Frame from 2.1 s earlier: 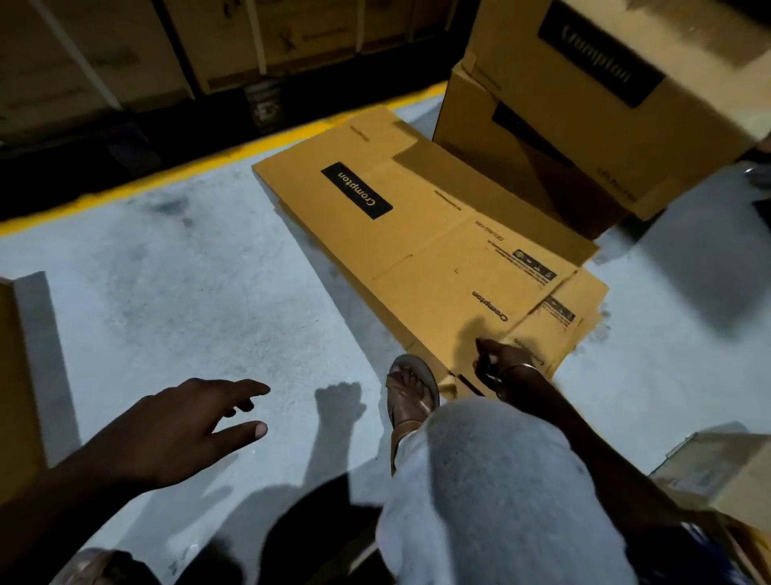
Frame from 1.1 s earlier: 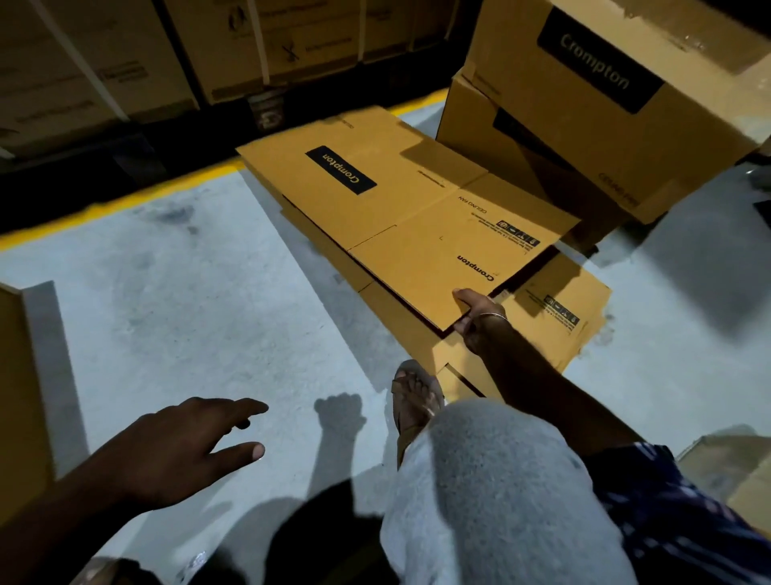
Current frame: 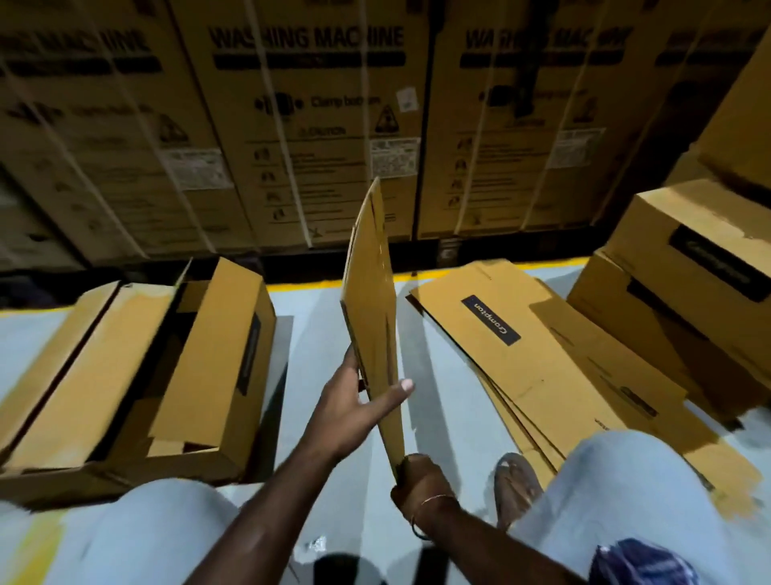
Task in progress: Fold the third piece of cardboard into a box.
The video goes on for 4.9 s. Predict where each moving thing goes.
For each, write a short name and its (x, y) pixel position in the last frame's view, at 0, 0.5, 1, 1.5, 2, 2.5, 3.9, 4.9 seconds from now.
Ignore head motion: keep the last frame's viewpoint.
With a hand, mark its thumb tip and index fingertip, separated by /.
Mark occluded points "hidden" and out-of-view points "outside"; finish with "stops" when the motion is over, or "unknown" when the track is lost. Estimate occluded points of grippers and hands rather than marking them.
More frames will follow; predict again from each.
brown Crompton cardboard box: (373, 308) (376, 343) (415, 346) (408, 358) (398, 352) (409, 353) (375, 356) (378, 342)
left hand: (413, 381)/(380, 334) (391, 404)/(393, 391) (419, 476)/(408, 397) (392, 389)/(387, 382) (402, 352)/(390, 354) (389, 361)/(369, 331) (303, 359)/(297, 355) (297, 371)/(295, 361)
right hand: (404, 490)/(403, 486) (399, 324)/(396, 334) (420, 331)/(416, 333) (405, 372)/(412, 356) (402, 376)/(400, 359) (424, 369)/(435, 339) (451, 353)/(462, 367) (457, 319)/(465, 312)

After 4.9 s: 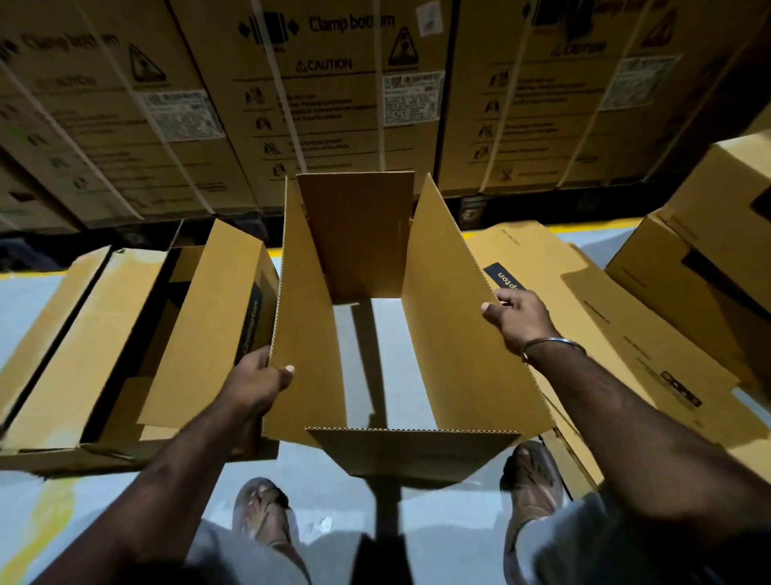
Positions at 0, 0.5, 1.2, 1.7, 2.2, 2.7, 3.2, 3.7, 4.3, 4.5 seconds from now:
brown Crompton cardboard box: (385, 332) (384, 332) (384, 343) (385, 323) (383, 333) (383, 338) (377, 343) (370, 353) (368, 337) (371, 332)
left hand: (289, 366)/(288, 353) (256, 381)/(227, 372) (335, 361)/(295, 374) (322, 378)/(315, 372) (324, 365)/(312, 395) (326, 374)/(311, 382) (321, 365)/(279, 356) (305, 421)/(321, 406) (284, 402)/(316, 390) (347, 388)/(348, 355)
right hand: (482, 305)/(492, 295) (515, 320)/(524, 319) (438, 331)/(475, 340) (452, 335)/(460, 338) (443, 325)/(456, 345) (445, 335)/(463, 348) (452, 334)/(475, 312) (417, 456)/(417, 452) (404, 404)/(403, 382) (402, 404)/(400, 382)

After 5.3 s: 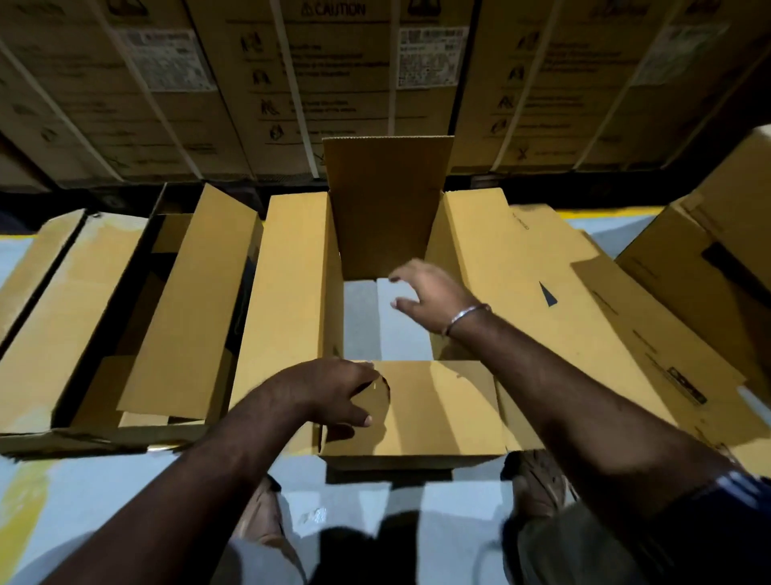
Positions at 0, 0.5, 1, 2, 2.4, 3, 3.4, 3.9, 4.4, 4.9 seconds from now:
brown Crompton cardboard box: (392, 320) (387, 312) (377, 329) (396, 328) (402, 329) (415, 322) (408, 326) (395, 321) (387, 321) (383, 320)
left hand: (368, 416)/(366, 388) (384, 396)/(384, 382) (386, 390)/(377, 368) (384, 410)/(380, 383) (395, 418)/(378, 402) (416, 235)/(399, 172) (408, 289)/(400, 216) (403, 276)/(403, 217) (403, 272)/(403, 218) (386, 256)/(399, 221)
right hand: (392, 300)/(392, 276) (394, 170)/(405, 119) (413, 250)/(406, 238) (541, 300)/(578, 302) (520, 327)/(550, 307) (509, 338)/(538, 271) (491, 365)/(486, 260) (481, 336)/(458, 254) (453, 336)/(437, 250) (396, 326)/(420, 266)

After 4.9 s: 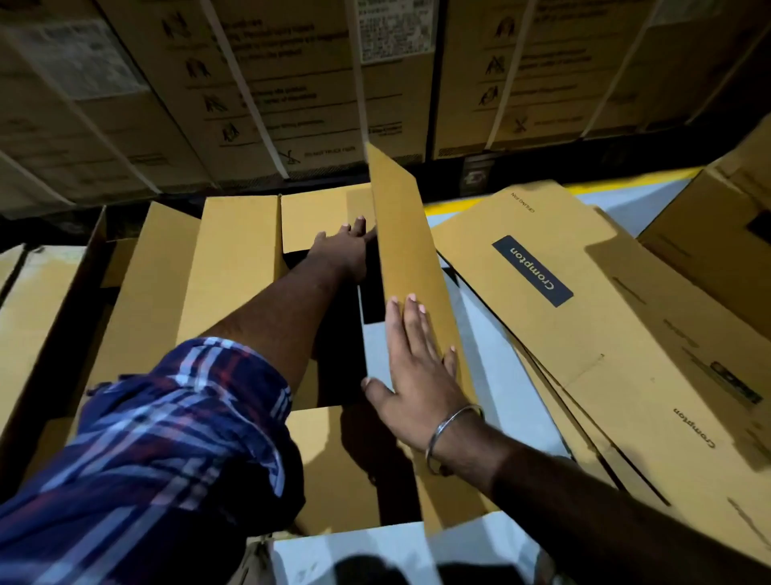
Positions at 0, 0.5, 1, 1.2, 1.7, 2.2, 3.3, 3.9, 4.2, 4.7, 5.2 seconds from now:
brown Crompton cardboard box: (361, 356) (352, 356) (346, 350) (362, 346) (380, 343) stops
left hand: (363, 270)/(376, 225) (278, 285)/(274, 238) (176, 355)/(178, 378) (231, 342)/(234, 350) (268, 347)/(266, 321) (366, 381)/(352, 340) (370, 387)/(334, 308) (368, 389)/(334, 317) (355, 418)/(304, 353) (361, 425)/(306, 360) (360, 444)/(302, 371)
right hand: (371, 375)/(394, 294) (377, 386)/(392, 316) (376, 396)/(430, 306) (376, 397)/(431, 307) (376, 394)/(429, 307) (384, 371)/(428, 305) (377, 354)/(388, 307) (376, 356)/(387, 310) (382, 371)/(430, 313) (383, 388)/(428, 322) (379, 399)/(430, 331)

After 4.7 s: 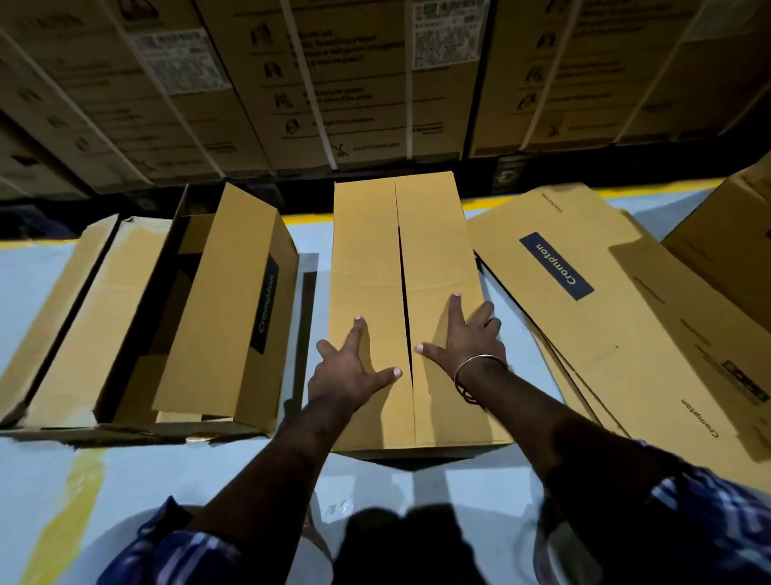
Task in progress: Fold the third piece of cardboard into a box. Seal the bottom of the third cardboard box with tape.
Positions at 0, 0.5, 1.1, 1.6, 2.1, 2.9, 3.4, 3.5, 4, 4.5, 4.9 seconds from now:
brown Crompton cardboard box: (410, 316) (410, 323) (410, 323) (411, 340) (405, 339) stops
left hand: (401, 371)/(357, 318) (402, 381)/(356, 324) (398, 379)/(320, 339) (386, 401)/(304, 343) outside outside outside outside outside outside outside
right hand: (419, 347)/(460, 295) (417, 351)/(462, 301) (426, 366)/(495, 331) (430, 386)/(490, 340) outside outside outside outside outside outside (20, 386)/(37, 413)

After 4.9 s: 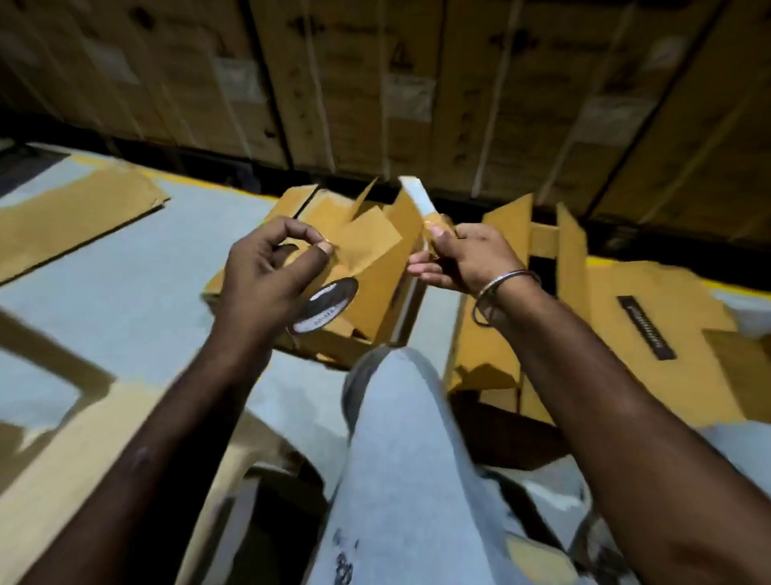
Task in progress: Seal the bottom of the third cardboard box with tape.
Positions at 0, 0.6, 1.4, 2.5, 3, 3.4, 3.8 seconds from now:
brown Crompton cardboard box: (524, 332) (524, 332) (524, 332) (516, 313) stops
roll of brown packing tape: (319, 293) (603, 263) (569, 281) (538, 249) (533, 242) stops
small knife with tape-wrapped handle: (430, 217) (649, 193) (596, 223) (529, 188) (530, 191) stops
left hand: (329, 251)/(323, 254) (573, 245)/(571, 248) (566, 282)/(556, 265) (536, 253)/(536, 261) (538, 253)/(527, 264) (538, 255)/(531, 261) (540, 254)/(535, 255)
right hand: (432, 230)/(427, 245) (624, 217)/(625, 222) (585, 243)/(584, 246) (530, 195)/(532, 193) unknown

